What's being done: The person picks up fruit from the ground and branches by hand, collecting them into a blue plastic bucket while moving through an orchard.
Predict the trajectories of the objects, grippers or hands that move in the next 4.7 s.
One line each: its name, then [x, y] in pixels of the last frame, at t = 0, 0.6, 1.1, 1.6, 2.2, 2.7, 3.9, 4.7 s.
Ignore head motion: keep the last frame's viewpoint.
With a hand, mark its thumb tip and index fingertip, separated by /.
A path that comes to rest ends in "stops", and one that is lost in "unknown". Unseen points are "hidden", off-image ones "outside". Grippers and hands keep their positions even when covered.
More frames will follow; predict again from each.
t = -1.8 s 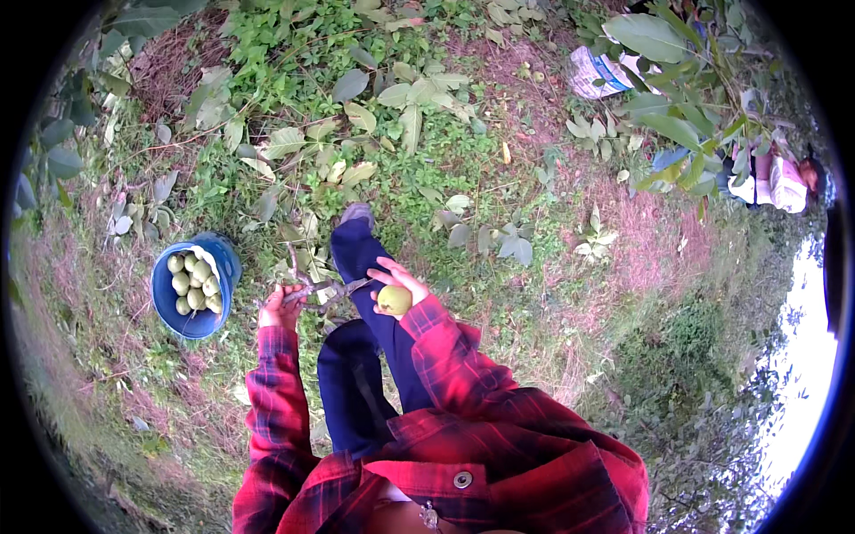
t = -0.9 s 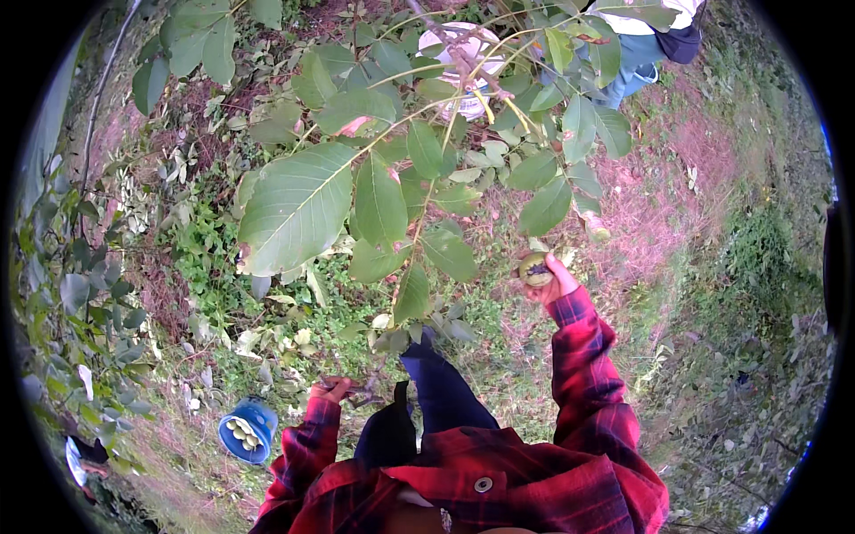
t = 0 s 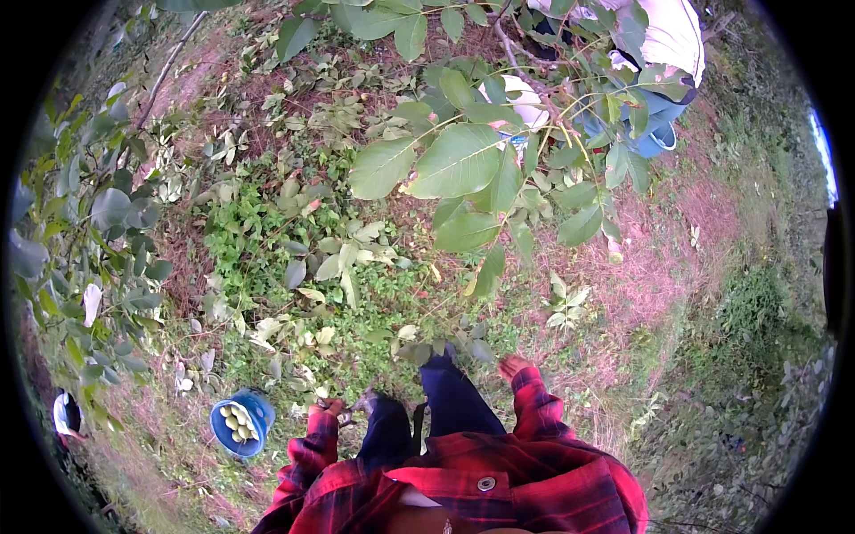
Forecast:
white bucket with blue label: [513, 109] [513, 109] [513, 109] [513, 109] [514, 126] [509, 118] [382, 254] [341, 287]
forked bare twig: [347, 411] [278, 457] [311, 437] [330, 359] [363, 326] [371, 269] [390, 481] [421, 525]
left hand: [336, 402]/[339, 403] [265, 457]/[268, 460] [296, 429]/[301, 434] [319, 368]/[323, 370] [350, 326]/[353, 330] [350, 271]/[354, 274] [360, 494]/[362, 492] outside
right hand: [508, 355]/[503, 353] [450, 393]/[450, 386] [332, 318]/[328, 310] [428, 93]/[436, 92] [524, 121]/[526, 137] [498, 137]/[509, 129] [383, 227]/[387, 212] [339, 279]/[346, 272]

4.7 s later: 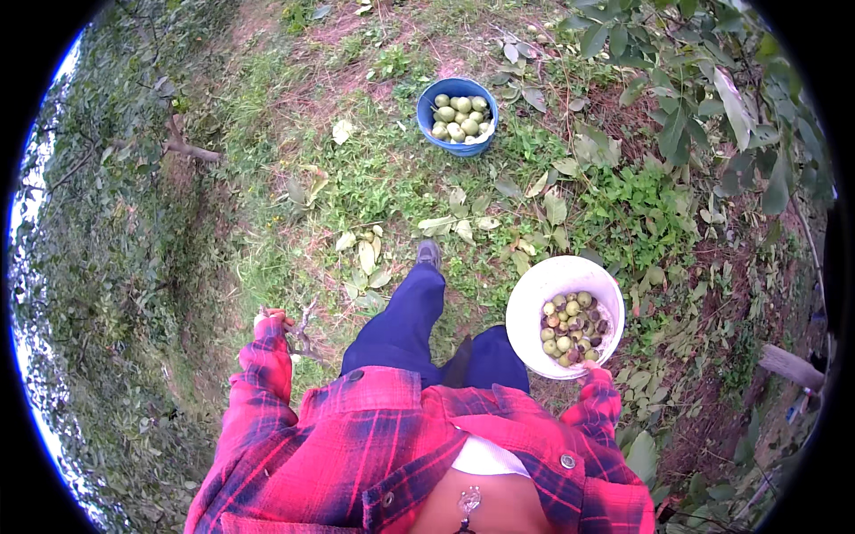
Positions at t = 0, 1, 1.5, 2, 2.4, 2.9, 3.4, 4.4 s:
white bucket with blue label: [565, 318] [426, 24] outside outside outside outside outside outside
forked bare twig: [302, 334] [222, 229] [244, 26] outside outside outside outside outside
left hand: [282, 311]/[283, 309] [195, 219]/[198, 221] [233, 27]/[235, 30] outside outside outside outside outside
right hand: [584, 362]/[585, 367] outside/[484, 6] outside outside outside outside outside outside

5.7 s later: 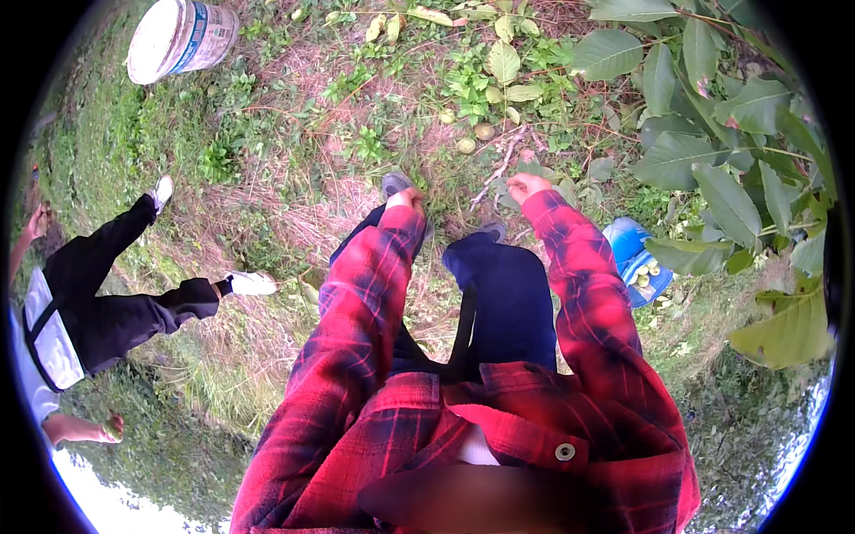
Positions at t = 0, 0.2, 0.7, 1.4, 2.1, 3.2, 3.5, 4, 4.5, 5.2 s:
blue plastic bucket: [636, 263] [636, 263] [636, 263] [636, 263] [636, 263] [615, 259] [629, 231] [608, 178] [492, 56] [268, 88]
brownish green fruit: [466, 146] [466, 146] [469, 136] [447, 147] [524, 150] [597, 245] [611, 234] [592, 171] [460, 58] [269, 104]
round green fruit: [446, 116] [446, 116] [446, 116] [458, 115] [656, 276] hidden hidden hidden hidden hidden
yellowish green fruit: [484, 131] [484, 131] [465, 114] hidden hidden hidden hidden hidden hidden hidden
left hand: [416, 199]/[420, 196] [448, 162]/[451, 157] [475, 148]/[475, 139] [447, 136]/[432, 136] [525, 136]/[522, 141] [615, 223]/[620, 218] [614, 206]/[612, 201] [585, 159]/[581, 163] [433, 50]/[435, 56] [265, 132]/[265, 134]
right hand: [510, 188]/[507, 182] [482, 137]/[481, 129] [456, 120]/[461, 115] [453, 125]/[455, 109] [656, 276]/[666, 286] [583, 272]/[593, 285] [613, 270]/[618, 271] [628, 221]/[628, 222] [544, 91]/[545, 88] outside

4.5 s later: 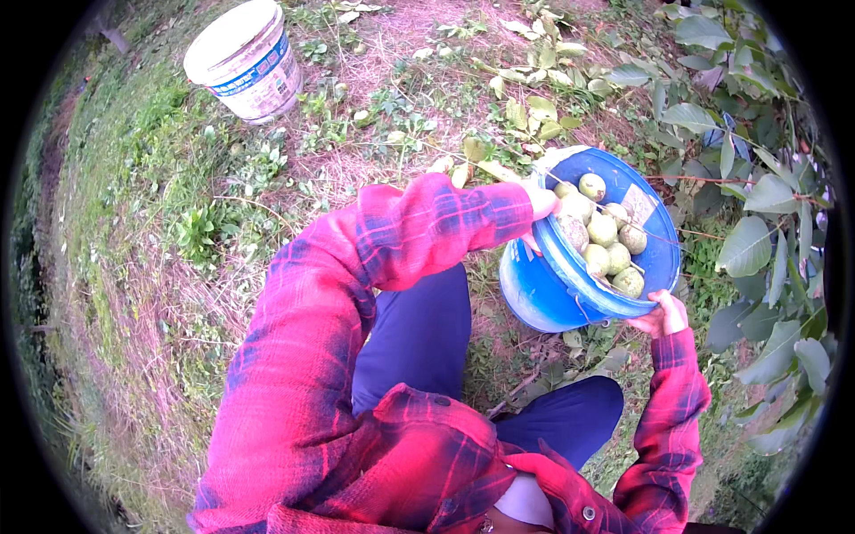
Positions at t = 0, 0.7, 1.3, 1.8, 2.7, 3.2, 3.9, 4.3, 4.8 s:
blue plastic bucket: [592, 240] [297, 180] [298, 213] [307, 198] [332, 181] [331, 188] [311, 189] [310, 182] [299, 156]
brownish green fruit: [570, 234] [291, 207] [291, 230] [299, 215] [307, 191] [311, 201] [302, 204] [299, 195] [275, 165]
green fruit with stem: hidden hidden [397, 104] [331, 156] hidden hidden hidden hidden hidden
green fruit with black rotten patch: hidden [246, 137] [246, 137] [246, 137] [250, 123] [252, 114] [249, 32] hidden hidden
left hand: [555, 211]/[549, 221] [270, 230]/[270, 231] [273, 247]/[267, 251] [279, 235]/[274, 241] [292, 218]/[287, 224] [294, 231]/[282, 235] [282, 228]/[279, 233] [282, 234]/[280, 238] [248, 190]/[247, 194]
right hand: [654, 292]/[645, 288] [456, 109]/[450, 109] [389, 100]/[384, 100] [371, 131]/[362, 125] [244, 154]/[236, 155] [244, 99]/[243, 122] [254, 11]/[243, 41] [312, 123]/[305, 115] [333, 100]/[327, 97]

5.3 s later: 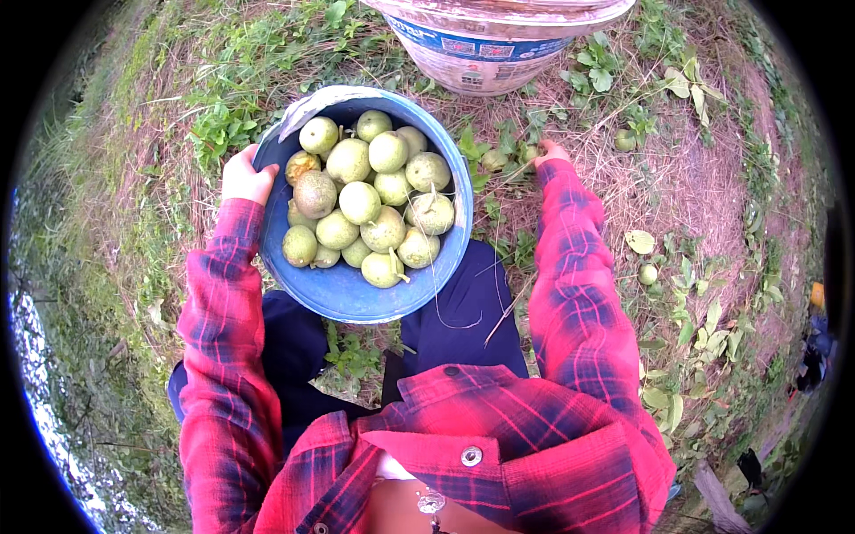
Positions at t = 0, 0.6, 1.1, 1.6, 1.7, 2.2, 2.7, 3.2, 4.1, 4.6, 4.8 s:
blue plastic bucket: [363, 204] [362, 197] [363, 199] [365, 200] [363, 199] [367, 210] [387, 197] [402, 203] [388, 196] [380, 191] [353, 185]
brownish green fruit: [315, 194] [313, 188] [314, 191] [315, 193] [313, 192] [316, 201] [335, 189] [346, 193] [336, 188] [332, 184] [311, 183]
round green fruit: [533, 155] [576, 167] hidden hidden hidden hidden hidden hidden hidden hidden hidden
green fruit with brown scars: [494, 160] [494, 160] [494, 160] [508, 147] [511, 144] [528, 129] [572, 141] outside hidden hidden hidden
left hand: [273, 167]/[269, 152] [275, 163]/[264, 153] [277, 164]/[265, 154] [275, 166]/[265, 158] [272, 166]/[261, 158] [276, 168]/[264, 164] [284, 161]/[278, 160] [304, 166]/[297, 161] [290, 169]/[288, 160] [284, 164]/[279, 162] [268, 162]/[263, 161]
right hand: [528, 159]/[538, 142] [620, 170]/[572, 142] [495, 151]/[505, 139] [490, 143]/[503, 139] [473, 134]/[488, 130] [544, 119]/[512, 118] [633, 146]/[573, 120] outside [540, 242]/[556, 212] [464, 229]/[484, 207] [446, 225]/[461, 210]

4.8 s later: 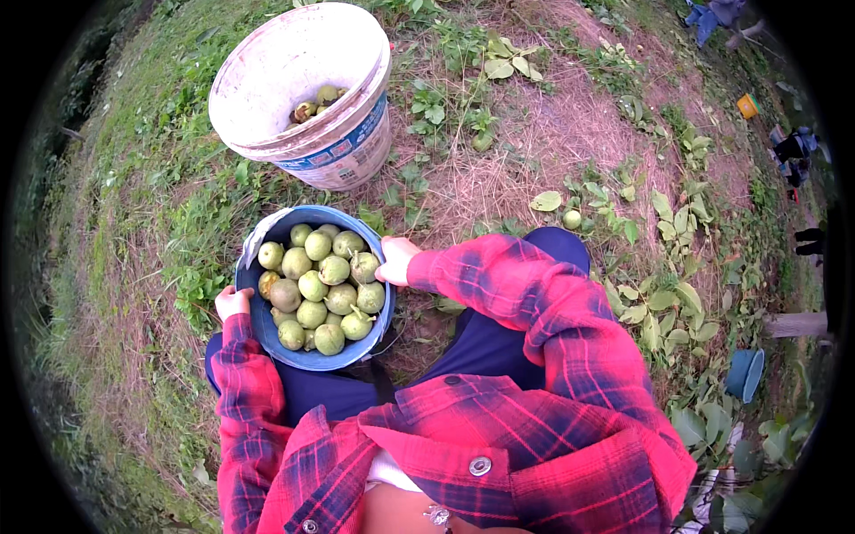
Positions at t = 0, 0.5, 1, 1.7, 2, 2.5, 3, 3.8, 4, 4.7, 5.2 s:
blue plastic bucket: [315, 287] [438, 234] [570, 135] [578, 136] [575, 143] [575, 143] [572, 144] [578, 131] [610, 131] stops
brownish green fruit: [285, 295] [401, 248] [563, 109] [578, 105] [576, 106] [576, 106] [578, 104] [588, 112] [618, 114] stops
round green fruit: [482, 140] [482, 140] [482, 140] [482, 140] [488, 128] [498, 106] hidden hidden hidden hidden hidden
round light green fruit: [572, 219] [572, 219] [572, 219] [572, 219] [572, 219] [620, 203] hidden hidden hidden hidden hidden
half-darkened green fruit: hidden hidden hidden hidden [632, 234] [632, 234] [632, 234] [653, 228] [666, 191] [517, 43] hidden
left hand: [248, 291]/[244, 292] [360, 246]/[360, 238] [525, 110]/[521, 90] [471, 122]/[473, 124] [467, 157]/[474, 146] [502, 116]/[492, 109] [575, 92]/[565, 74] [590, 91]/[592, 77] [661, 202]/[676, 181] [528, 42]/[518, 38] [417, 1]/outside
right hand: [381, 271]/[388, 258] [546, 172]/[541, 165] [619, 159]/[617, 164] [626, 166]/[617, 172] [575, 229]/[582, 225] [624, 209]/[623, 210] [699, 186]/[697, 182] [656, 230]/[646, 223] [671, 194]/[663, 188] [662, 229]/[655, 227] [671, 248]/[671, 246]

